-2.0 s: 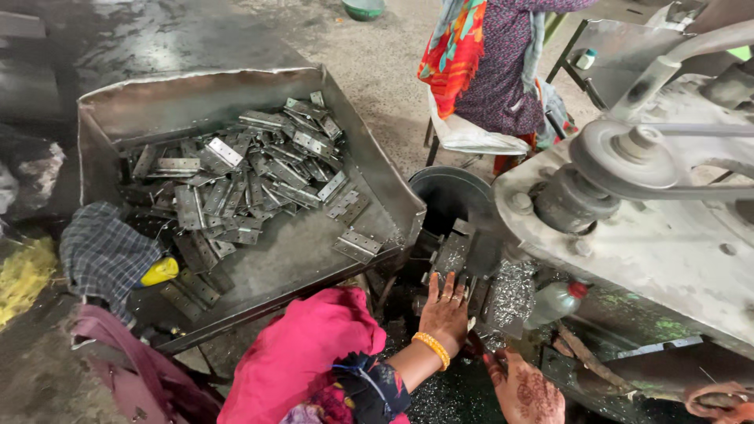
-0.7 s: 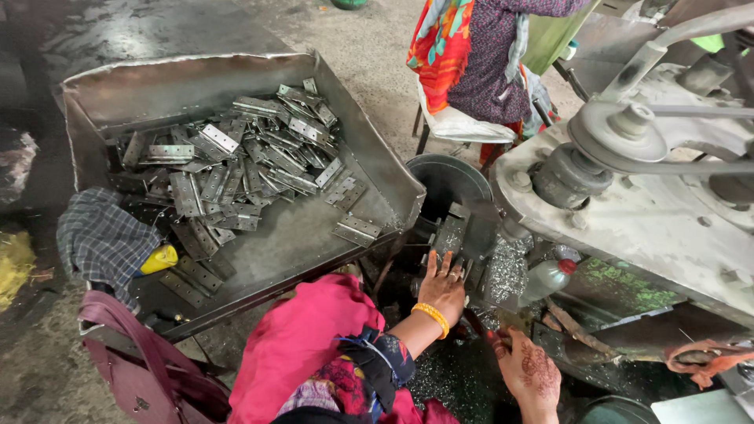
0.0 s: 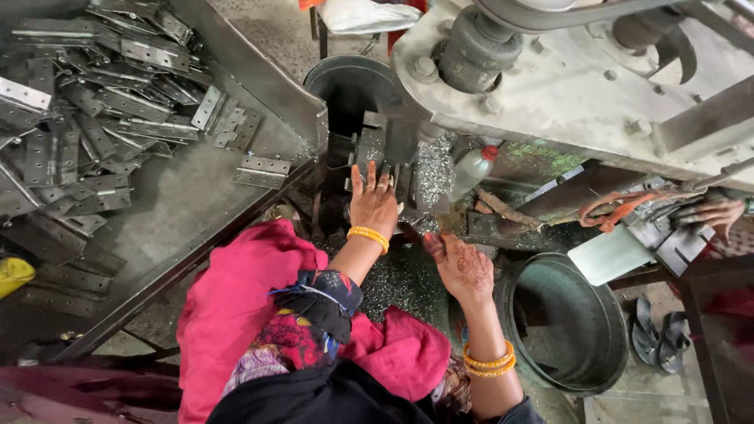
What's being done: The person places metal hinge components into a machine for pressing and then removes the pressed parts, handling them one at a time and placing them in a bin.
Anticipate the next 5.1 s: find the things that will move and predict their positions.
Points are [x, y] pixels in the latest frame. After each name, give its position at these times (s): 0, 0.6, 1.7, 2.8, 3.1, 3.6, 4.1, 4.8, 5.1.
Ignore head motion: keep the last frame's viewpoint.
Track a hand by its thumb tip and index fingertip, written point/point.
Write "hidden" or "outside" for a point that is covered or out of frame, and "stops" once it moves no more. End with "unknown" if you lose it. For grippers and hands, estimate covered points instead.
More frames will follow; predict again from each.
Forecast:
bent metal lever handle: [412, 233] [411, 259] [410, 275] [429, 252] [429, 234] [465, 249] [455, 246] [453, 249] [449, 253]
steel hinge: [392, 180] [388, 169] [392, 156] hidden hidden hidden hidden hidden hidden
steel hinge: [209, 108] [209, 108] [209, 108] [209, 108] [209, 108] [225, 114] [222, 124] [242, 150] [287, 155]
left hand: [390, 198]/[389, 180] [399, 195]/[386, 172] [391, 184]/[388, 163] [291, 158]/[293, 147] [240, 142]/[228, 133] [250, 139]/[228, 129] [251, 135]/[234, 130] [264, 167]/[264, 144] [304, 175]/[309, 144]
right hand: [428, 240]/[442, 237] [426, 279]/[435, 280] [413, 296]/[430, 299] [441, 269]/[454, 258] [447, 225]/[454, 228] [506, 227]/[495, 232] [486, 241]/[487, 242] [475, 246]/[485, 244] [471, 245]/[480, 247]

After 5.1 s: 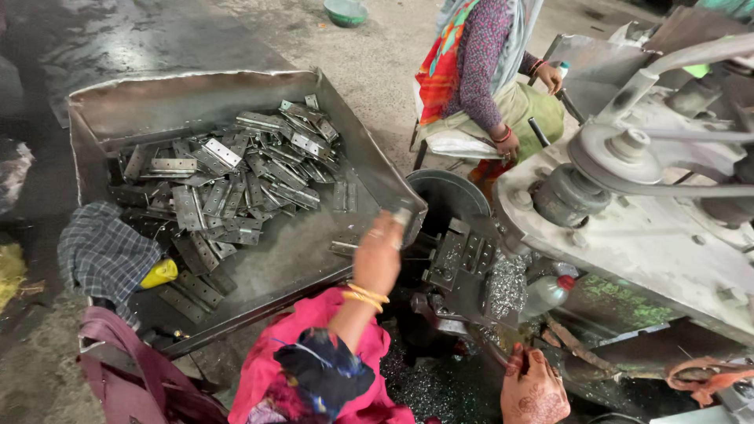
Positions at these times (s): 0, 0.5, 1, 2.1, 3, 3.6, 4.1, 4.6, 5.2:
steel hinge: [391, 221] [471, 285] [468, 267] stops
left hand: [390, 243]/[400, 221] [470, 328]/[480, 301] [464, 306]/[465, 284] stops
right hand: [518, 348]/[526, 353] [514, 351]/[523, 359] [511, 349]/[519, 353] [513, 358]/[519, 360] stops

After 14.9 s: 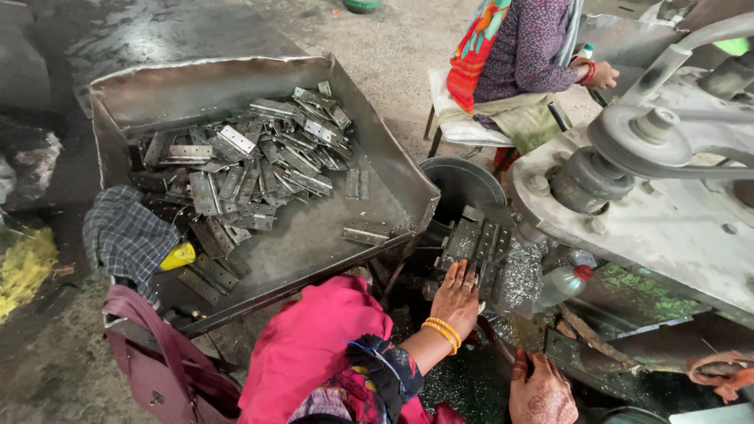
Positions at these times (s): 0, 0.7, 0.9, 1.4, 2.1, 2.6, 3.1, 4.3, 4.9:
bent metal lever handle: [498, 342] [487, 337] [484, 333] [477, 350] [469, 366] [474, 364] [472, 364] [487, 342] [486, 344]
steel hinge: [482, 253] [477, 251] [475, 244] [479, 240] [480, 244] [483, 241] [476, 240] [484, 247] [476, 268]
left hand: [476, 301]/[473, 276] [470, 288]/[467, 271] [470, 281]/[467, 261] [475, 283]/[469, 259] [480, 286]/[472, 263] [472, 275]/[472, 254] [472, 265]/[473, 248] [494, 280]/[494, 270] [480, 293]/[471, 275]
right hand: [520, 356]/[532, 352] [490, 358]/[507, 356] [487, 354]/[505, 347] [483, 375]/[498, 371] [470, 393]/[480, 399] [470, 389]/[482, 396] [472, 387]/[488, 392] [497, 351]/[509, 340] [492, 354]/[508, 348]

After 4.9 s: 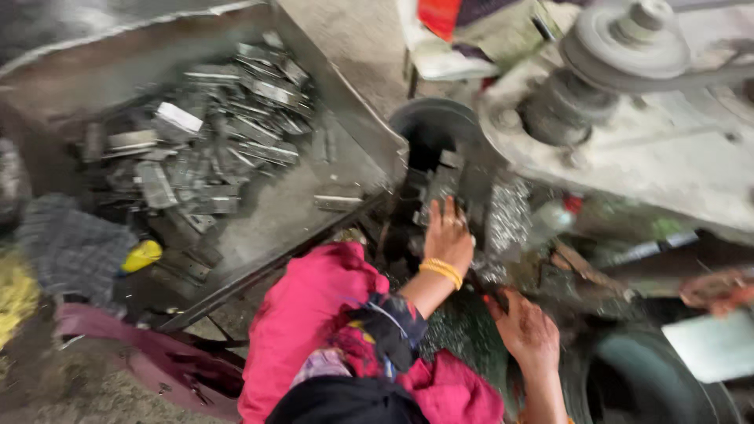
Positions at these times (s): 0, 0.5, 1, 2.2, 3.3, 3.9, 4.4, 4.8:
bent metal lever handle: [481, 290] [465, 280] [466, 292] [474, 305] [490, 283] [493, 286] [490, 284] [495, 287]
steel hinge: [464, 212] [448, 203] [451, 194] [469, 174] hidden hidden hidden hidden
left hand: [471, 238]/[460, 220] [457, 228]/[444, 201] [455, 222]/[448, 201] [463, 201]/[462, 185] [327, 182]/[333, 170] [329, 218]/[338, 189] [333, 216]/[340, 189] [335, 204]/[327, 181]
right hand: [487, 300]/[504, 290] [467, 300]/[487, 288] [471, 319]/[486, 311] [472, 320]/[490, 327] [510, 271]/[525, 278] [518, 282]/[534, 283] [515, 281]/[530, 278] [519, 282]/[533, 277]

